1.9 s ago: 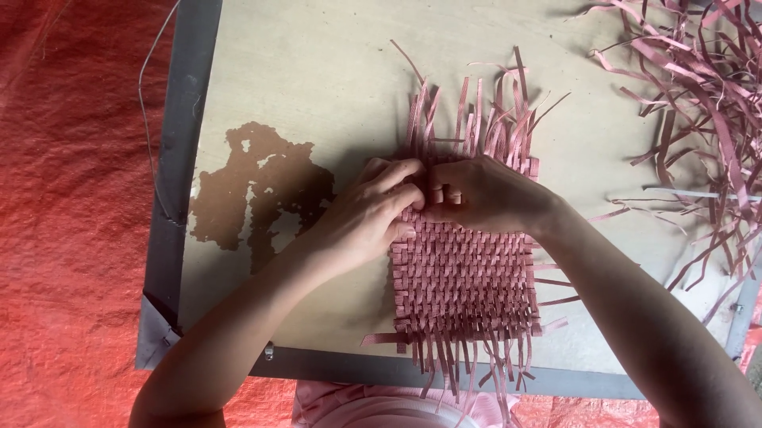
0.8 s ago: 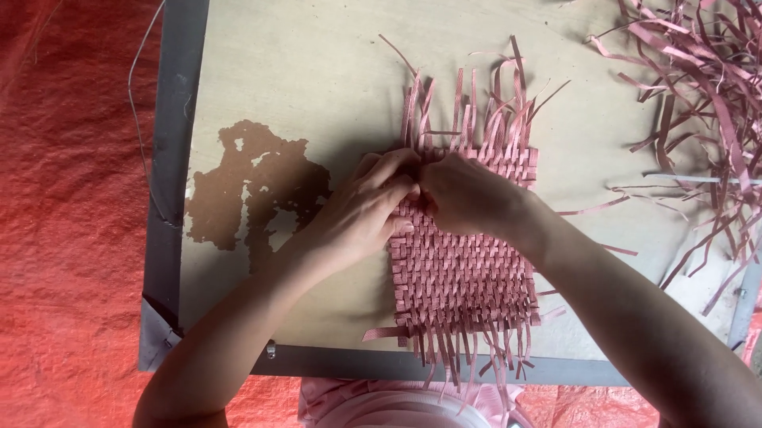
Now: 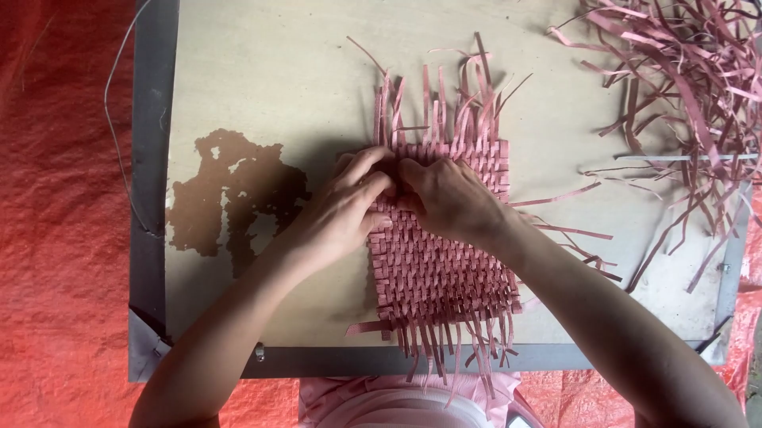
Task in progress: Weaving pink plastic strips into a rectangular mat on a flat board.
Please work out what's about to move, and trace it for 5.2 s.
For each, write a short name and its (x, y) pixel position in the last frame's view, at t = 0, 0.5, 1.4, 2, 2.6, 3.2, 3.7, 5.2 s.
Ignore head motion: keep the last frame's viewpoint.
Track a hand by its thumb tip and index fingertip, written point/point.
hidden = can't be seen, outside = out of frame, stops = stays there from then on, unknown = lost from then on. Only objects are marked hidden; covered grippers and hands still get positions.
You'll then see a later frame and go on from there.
left hand: (390, 223)/(388, 194) (391, 212)/(386, 200) (387, 208)/(386, 202) (386, 213)/(386, 203) (394, 218)/(392, 210) (394, 208)/(399, 201) (401, 207)/(400, 201) (386, 220)/(390, 214)
right hand: (398, 196)/(402, 189) (410, 194)/(411, 191) (406, 205)/(407, 208) (396, 203)/(404, 202) (404, 208)/(404, 209) (419, 210)/(413, 211) (432, 211)/(423, 212) (497, 196)/(486, 186)

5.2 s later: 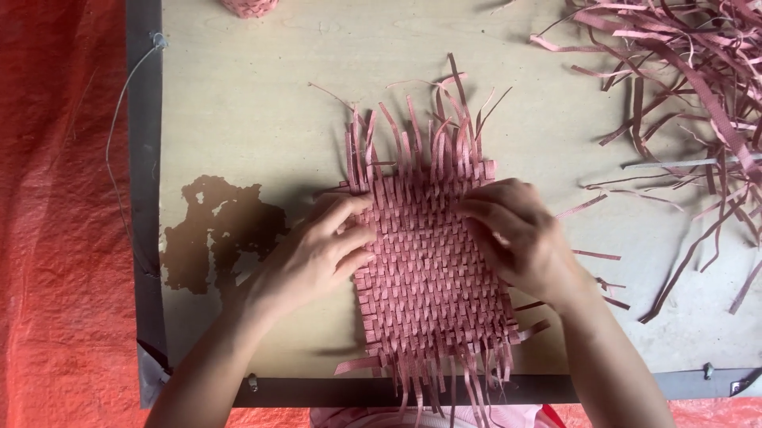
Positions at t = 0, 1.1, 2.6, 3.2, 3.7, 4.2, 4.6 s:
pink woven mat: (429, 262) (431, 263) (421, 271) stops
left hand: (362, 251)/(365, 245) (396, 247)/(373, 241) (377, 249)/(365, 238) (376, 248)/(365, 238) (378, 250)/(366, 239) (376, 247)/(364, 240) (367, 246)/(366, 241)
right hand: (467, 225)/(454, 214) (499, 236)/(493, 223) (491, 232)/(487, 228) (494, 229)/(492, 225) (491, 235)/(500, 231) (499, 230)/(494, 233) (501, 239)/(494, 235)

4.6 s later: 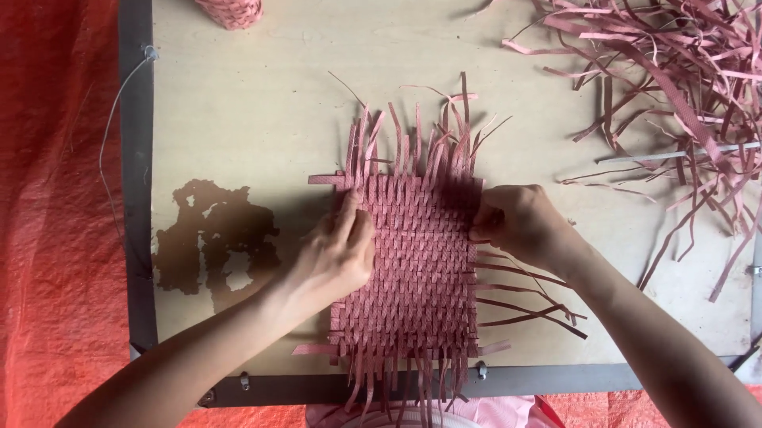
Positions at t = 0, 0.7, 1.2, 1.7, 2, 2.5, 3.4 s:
left hand: (356, 240)/(355, 234) (355, 239)/(353, 237) (395, 240)/(397, 238) (398, 235)/(397, 238) (395, 236)/(400, 240) (388, 236)/(390, 238) (385, 230)/(388, 228)
right hand: (484, 230)/(478, 226) (435, 242)/(431, 238) (425, 237)/(422, 229) (431, 237)/(428, 231) (418, 241)/(425, 232) (436, 236)/(431, 229) (439, 226)/(434, 218)

